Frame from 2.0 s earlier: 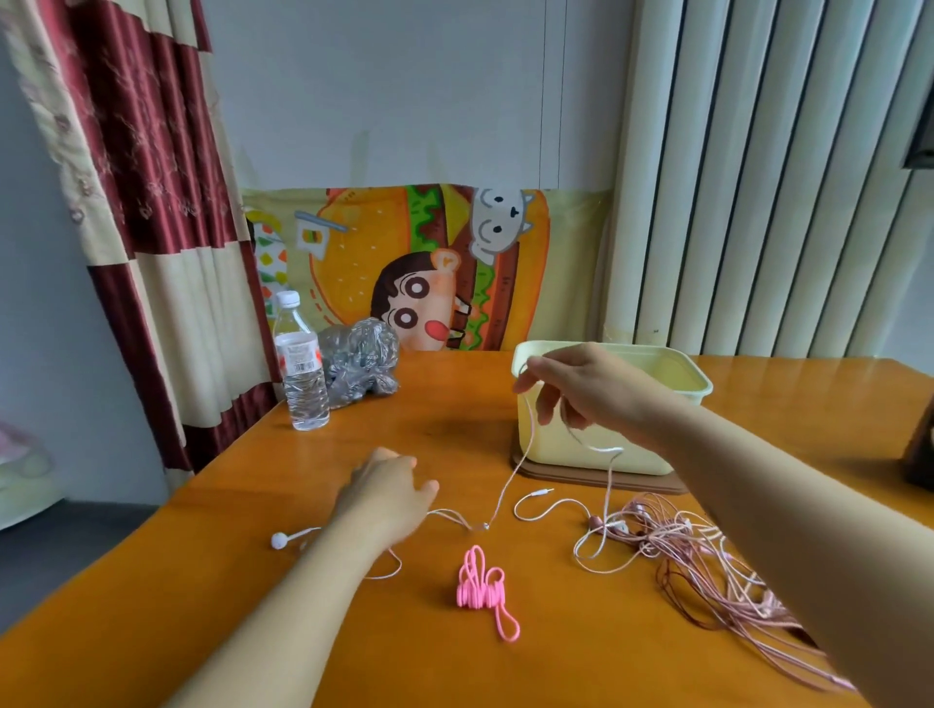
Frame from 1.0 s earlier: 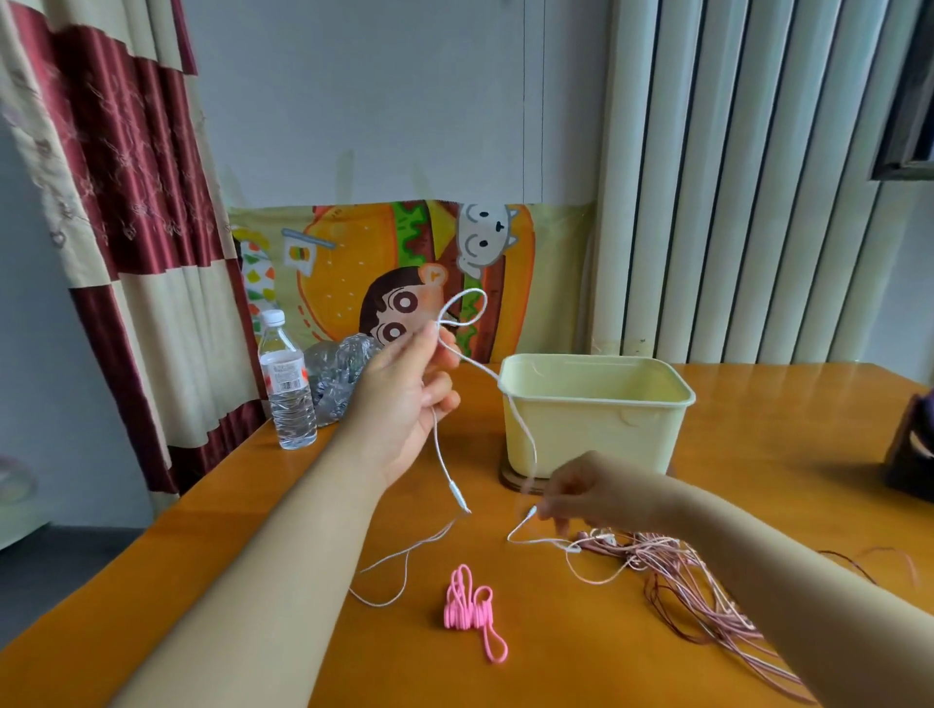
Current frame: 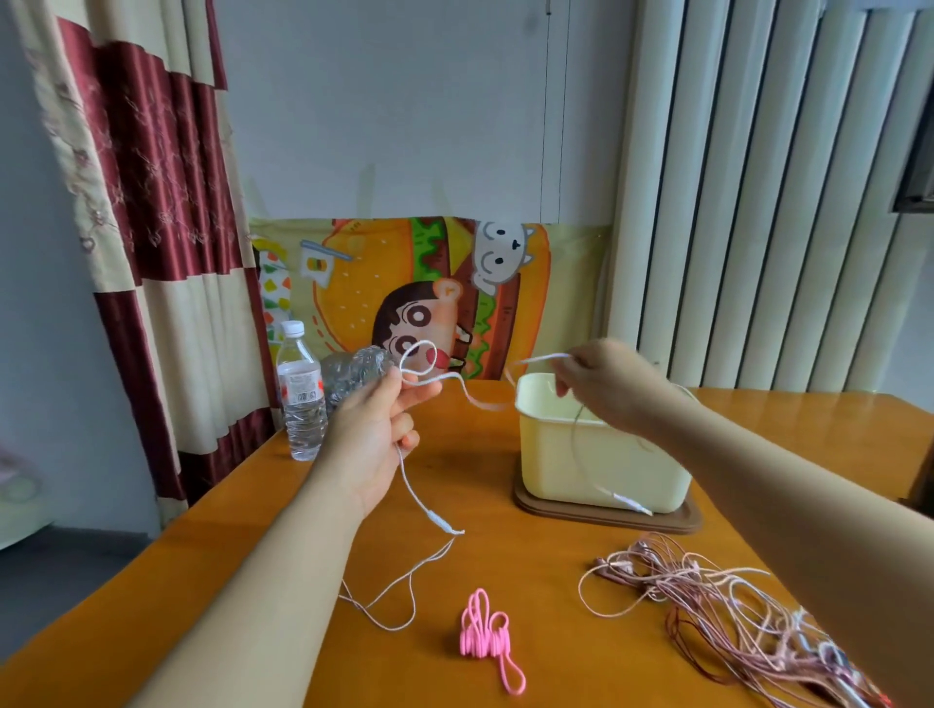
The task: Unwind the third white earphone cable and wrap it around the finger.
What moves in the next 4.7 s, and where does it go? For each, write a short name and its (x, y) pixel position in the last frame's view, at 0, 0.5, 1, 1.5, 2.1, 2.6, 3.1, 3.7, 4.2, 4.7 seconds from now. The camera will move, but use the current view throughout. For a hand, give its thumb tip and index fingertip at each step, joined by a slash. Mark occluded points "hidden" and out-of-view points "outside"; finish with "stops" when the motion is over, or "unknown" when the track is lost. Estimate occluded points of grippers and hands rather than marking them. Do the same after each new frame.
white wired earphones: (445, 375) (444, 418) (442, 389) (443, 393) (427, 366) (414, 327) (397, 390) (447, 453) (471, 429) (422, 418)
left hand: (397, 365)/(418, 377) (426, 415)/(448, 443) (445, 421)/(466, 439) (417, 411)/(440, 426) (405, 348)/(433, 369) (372, 326)/(385, 348) (337, 321)/(356, 305) (445, 419)/(475, 434) (467, 379)/(504, 390) (404, 377)/(420, 359)
right hand: (552, 351)/(557, 394) (467, 468)/(448, 407) (447, 390)/(479, 365) (474, 394)/(477, 411) (453, 394)/(434, 342) (505, 321)/(479, 339) (491, 495)/(507, 517) (441, 356)/(443, 385) (478, 363)/(495, 399) (452, 494)/(454, 512)

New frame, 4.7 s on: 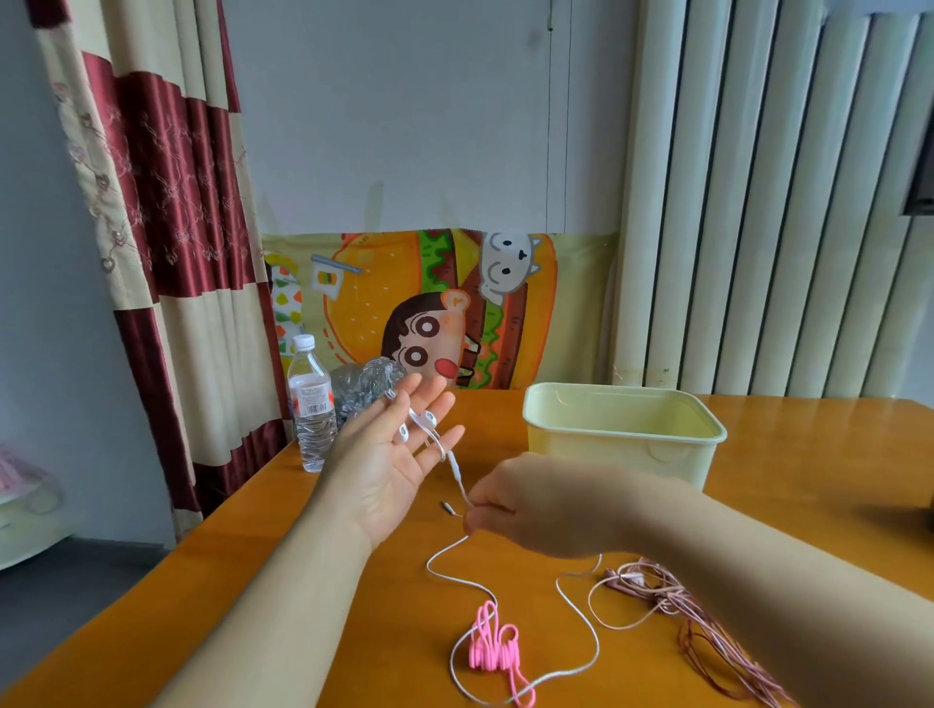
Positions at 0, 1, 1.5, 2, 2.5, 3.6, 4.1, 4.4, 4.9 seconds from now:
white wired earphones: (429, 431) (465, 472) (444, 417) (482, 474) (436, 417) (489, 468) (480, 470) (497, 500) (491, 539)
left hand: (411, 391)/(427, 372) (462, 423)/(497, 452) (428, 373)/(466, 366) (476, 420)/(516, 462) (424, 373)/(468, 379) (477, 405)/(530, 457) (480, 407)/(526, 452) (505, 438)/(536, 499) (482, 481)/(504, 521)
right hand: (459, 507)/(462, 524) (486, 414)/(491, 446) (477, 453)/(475, 485) (479, 376)/(484, 409) (462, 492)/(464, 513) (486, 399)/(516, 421) (493, 481)/(524, 498) (509, 439)/(521, 461) (506, 518)/(491, 536)

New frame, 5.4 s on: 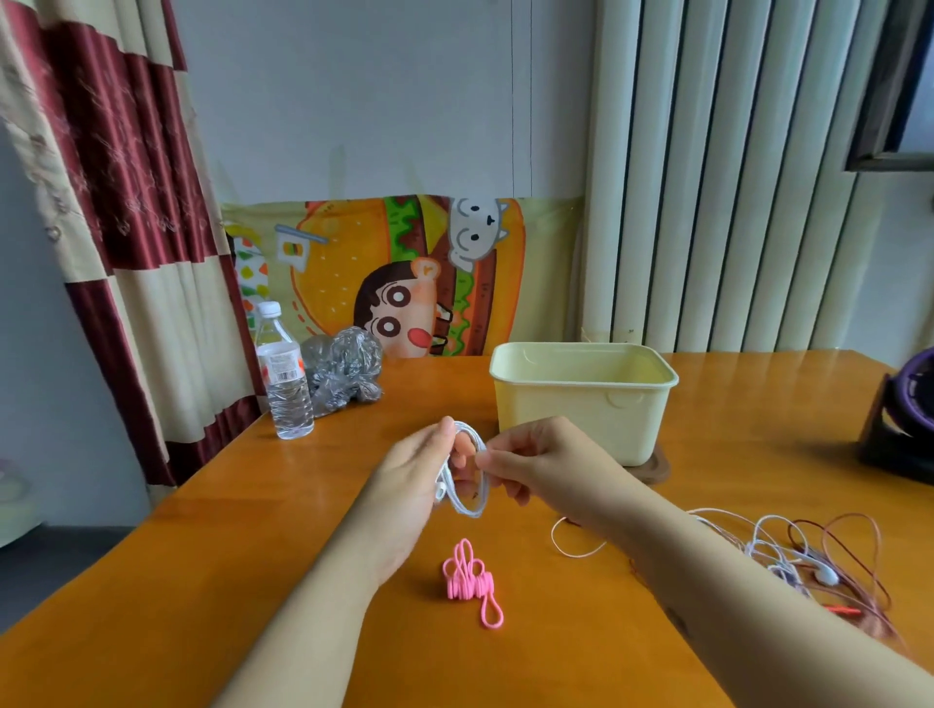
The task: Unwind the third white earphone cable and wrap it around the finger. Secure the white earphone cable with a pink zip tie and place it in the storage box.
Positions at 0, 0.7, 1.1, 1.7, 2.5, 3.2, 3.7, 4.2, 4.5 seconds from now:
white wired earphones: (463, 470) (461, 473) (454, 518) (461, 478) (452, 464) (472, 488) (471, 472) (454, 471) (452, 473)
pink magnetic cable tie: (487, 594) (487, 594) (487, 594) (487, 594) (487, 594) (491, 581) (508, 485) (465, 461) (462, 462)
left hand: (451, 415)/(476, 461) (445, 422)/(466, 444) (477, 466)/(500, 450) (482, 479)/(492, 466) (452, 460)/(456, 456) (475, 482)/(479, 481) (471, 466)/(477, 464) (461, 466)/(467, 456) (461, 468)/(467, 461)
right hand: (472, 451)/(476, 478) (446, 465)/(458, 497) (457, 502)/(453, 466) (477, 470)/(478, 470) (471, 500)/(480, 481) (472, 588)/(476, 573) (500, 484)/(506, 474) (454, 461)/(453, 453) (459, 464)/(454, 460)

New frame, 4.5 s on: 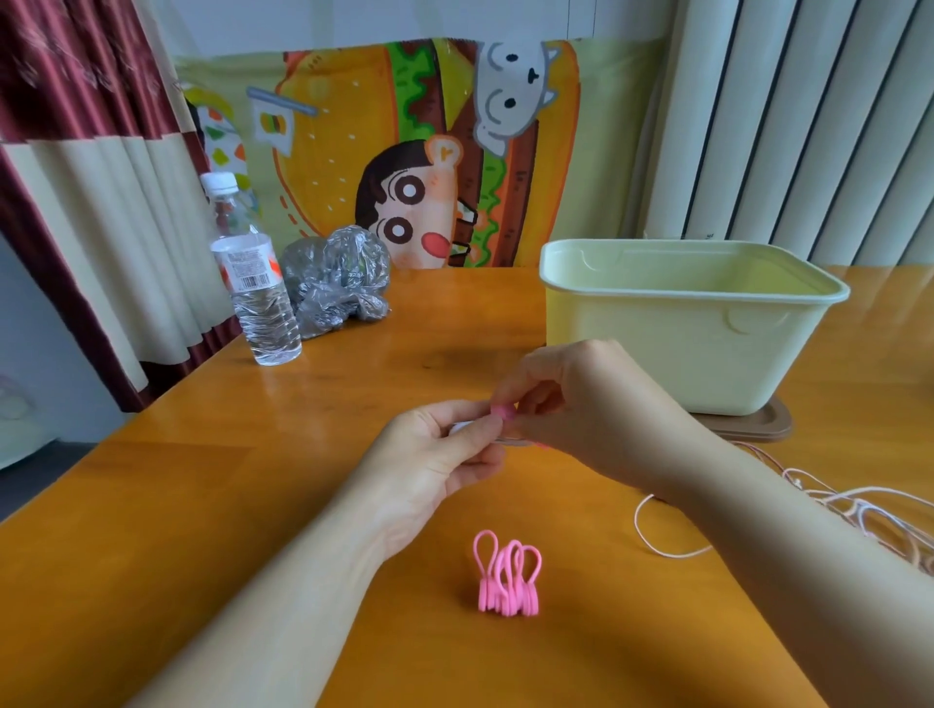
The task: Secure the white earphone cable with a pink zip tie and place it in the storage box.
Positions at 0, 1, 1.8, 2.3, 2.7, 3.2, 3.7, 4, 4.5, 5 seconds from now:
white wired earphones: (489, 431) (478, 397) (468, 412) (483, 410) (519, 450) (467, 456) (462, 443) (454, 403) (475, 409) (466, 421)
pink magnetic cable tie: (505, 416) (486, 390) (454, 402) (476, 406) (509, 435) (493, 418) (454, 409) (453, 399) (480, 403) (467, 415)
left hand: (504, 425)/(511, 412) (469, 387)/(479, 378) (466, 394)/(480, 399) (478, 376)/(505, 388) (523, 426)/(535, 433) (503, 428)/(488, 423) (481, 405)/(497, 401) (450, 375)/(472, 379) (474, 383)/(503, 374) (482, 390)/(508, 386)
right hand: (500, 418)/(492, 412) (487, 393)/(488, 409) (475, 421)/(451, 418) (504, 441)/(491, 441) (512, 424)/(510, 430) (486, 414)/(481, 403) (471, 422)/(468, 418) (467, 417)/(467, 400) (502, 399)/(494, 387) (483, 420)/(484, 409)

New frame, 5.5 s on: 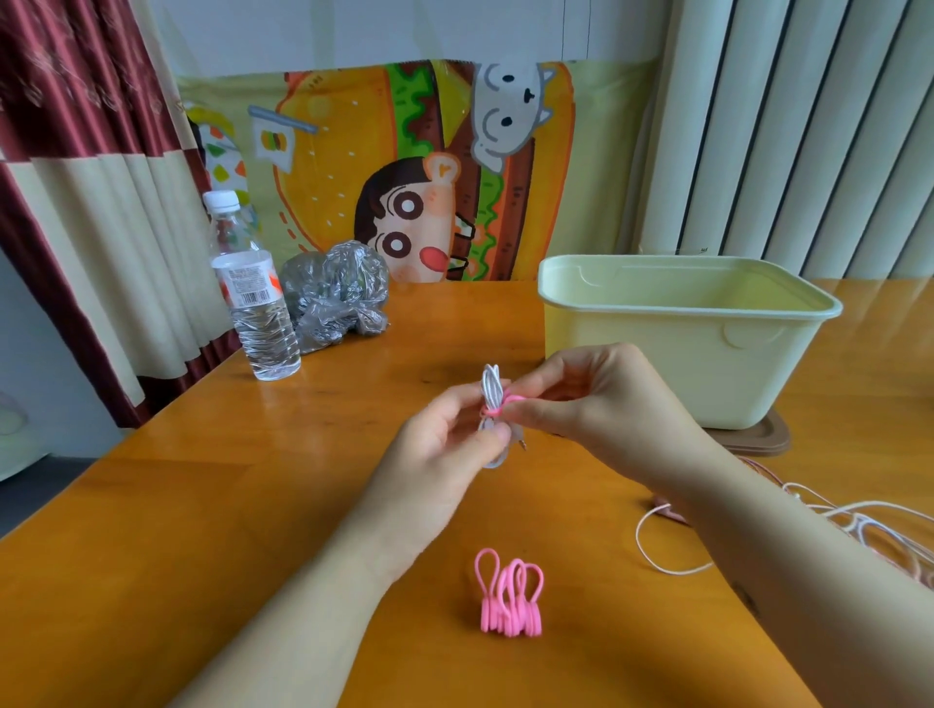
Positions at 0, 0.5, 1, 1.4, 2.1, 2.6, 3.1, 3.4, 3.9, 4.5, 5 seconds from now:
white wired earphones: (493, 412) (489, 423) (498, 409) (489, 427) (477, 452) (480, 443) (456, 440) (498, 433) (505, 436) (514, 438) (528, 420)
pink magnetic cable tie: (498, 407) (498, 406) (503, 390) (496, 402) (496, 431) (487, 420) (482, 420) (493, 425) (512, 434) (514, 439) (519, 421)
left hand: (513, 416)/(527, 393) (497, 406)/(497, 405) (493, 411)/(498, 371) (488, 403)/(507, 389) (491, 426)/(512, 427) (473, 397)/(507, 418) (467, 403)/(468, 403) (483, 409)/(488, 398) (492, 416)/(504, 416) (487, 414)/(502, 412) (497, 429)/(521, 406)
right hand: (500, 407)/(506, 405) (498, 414)/(509, 417) (514, 393)/(505, 392) (492, 407)/(500, 409) (511, 434)/(490, 427) (494, 431)/(484, 416) (483, 419)/(476, 413) (517, 375)/(485, 379) (491, 451)/(505, 437) (507, 456)/(522, 435) (509, 441)/(517, 414)

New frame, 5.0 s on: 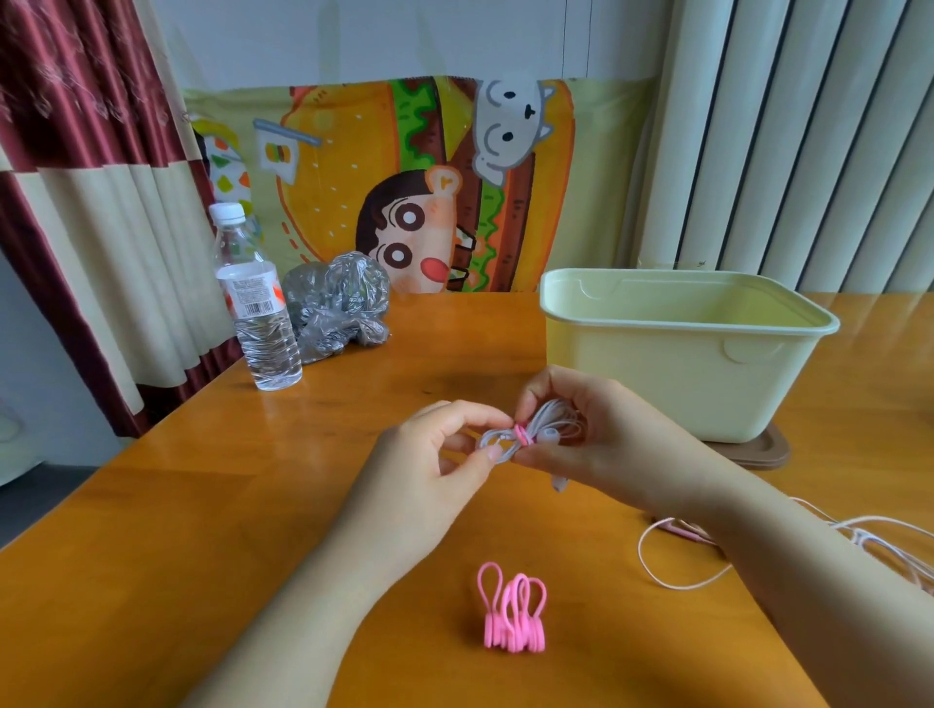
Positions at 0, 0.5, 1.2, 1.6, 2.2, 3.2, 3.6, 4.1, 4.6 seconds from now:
white wired earphones: (531, 434) (536, 437) (532, 436) (526, 434) (510, 442) (504, 410) (505, 413) (497, 407) (518, 412)
pink magnetic cable tie: (522, 435) (513, 447) (519, 444) (518, 439) (503, 445) (514, 410) (495, 417) (495, 414) (499, 427)
left hand: (501, 443)/(524, 420) (511, 441)/(507, 448) (490, 426)/(498, 432) (478, 424)/(486, 435) (487, 435)/(487, 426) (499, 420)/(501, 405) (495, 423)/(504, 406) (490, 426)/(493, 418) (509, 427)/(515, 409)
right hand: (512, 454)/(520, 427) (498, 468)/(509, 446) (515, 464)/(506, 443) (510, 458)/(507, 435) (491, 469)/(494, 431) (499, 422)/(492, 410) (500, 413)/(496, 412) (489, 419)/(482, 404) (505, 414)/(498, 420)

